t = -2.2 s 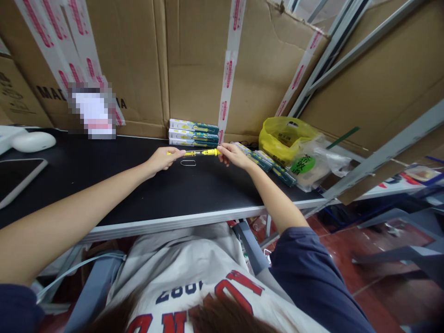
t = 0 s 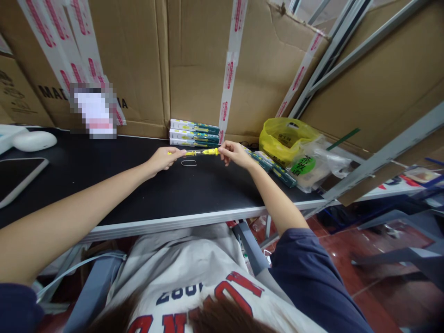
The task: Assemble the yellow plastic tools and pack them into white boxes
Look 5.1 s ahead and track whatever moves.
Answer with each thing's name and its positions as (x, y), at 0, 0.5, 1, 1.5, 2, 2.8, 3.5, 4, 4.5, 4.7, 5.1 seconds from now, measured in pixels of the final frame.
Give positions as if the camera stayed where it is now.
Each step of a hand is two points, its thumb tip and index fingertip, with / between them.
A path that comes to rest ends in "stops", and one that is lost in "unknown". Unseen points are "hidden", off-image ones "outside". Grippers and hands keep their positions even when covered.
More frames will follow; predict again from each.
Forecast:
left hand: (187, 152)/(183, 158) (188, 152)/(183, 158) (187, 153)/(183, 158) (188, 153)/(183, 158) (188, 154)/(183, 159) (188, 152)/(183, 158) (189, 159)/(187, 157) (189, 158)/(186, 155) (188, 156)/(185, 153) (187, 154)/(184, 150) (186, 149)/(181, 144)
right hand: (216, 149)/(221, 153) (216, 148)/(221, 151) (217, 145)/(221, 152) (218, 142)/(221, 155) (215, 145)/(221, 160) (214, 148)/(218, 153) (217, 154)/(219, 148) (217, 152)/(219, 147) stops

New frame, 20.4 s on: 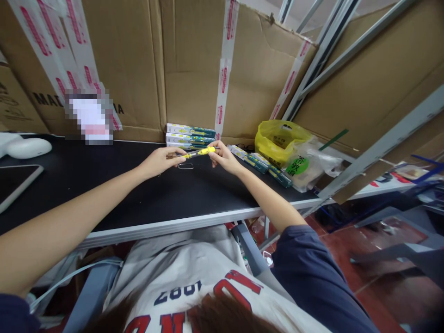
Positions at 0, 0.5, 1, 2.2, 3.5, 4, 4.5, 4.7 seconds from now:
yellow spring scale: (191, 154) (165, 155) (165, 162) (173, 172) (170, 173) (168, 174) stops
metal wire loop: (186, 166) (186, 166) (180, 166) (192, 160) (190, 159) hidden hidden hidden
left hand: (186, 162)/(187, 157) (176, 142)/(175, 139) (174, 146)/(169, 145) (196, 168)/(189, 157) (185, 156)/(185, 161) (186, 158)/(184, 163) (187, 156)/(179, 160) (184, 151)/(180, 159)
right hand: (209, 153)/(211, 149) (187, 155)/(182, 147) (189, 173)/(184, 171) (189, 154)/(197, 152) (190, 152)/(191, 156) (188, 156)/(190, 157) (185, 160)/(184, 160) (181, 155)/(185, 157)

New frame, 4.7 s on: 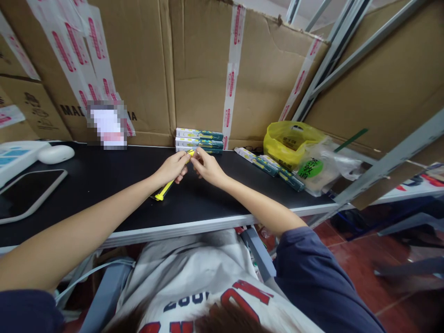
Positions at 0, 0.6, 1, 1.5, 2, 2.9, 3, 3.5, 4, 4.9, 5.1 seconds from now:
yellow spring scale: (176, 176) (178, 177) (177, 177) (178, 176) (177, 175) (181, 168) (182, 168) (195, 161) (207, 161) (210, 150) (212, 148)
metal wire loop: hidden (199, 150) (199, 150) (199, 151) (200, 148) (194, 161) (195, 161) (199, 153) (209, 148) (216, 139) (217, 139)
left hand: (193, 155)/(189, 163) (191, 153)/(189, 165) (192, 154)/(194, 164) (194, 153)/(196, 164) (192, 151)/(196, 164) (195, 155)/(190, 156) (197, 157)/(190, 157) (186, 147)/(183, 148) unknown
right hand: (190, 159)/(193, 161) (192, 157)/(197, 157) (193, 158)/(199, 156) (193, 158)/(200, 156) (193, 155)/(200, 154) (196, 165)/(198, 149) (196, 155)/(197, 150) (201, 142)/(201, 144) (209, 129)/(202, 136) (219, 127)/(214, 130) (222, 126)/(216, 128)

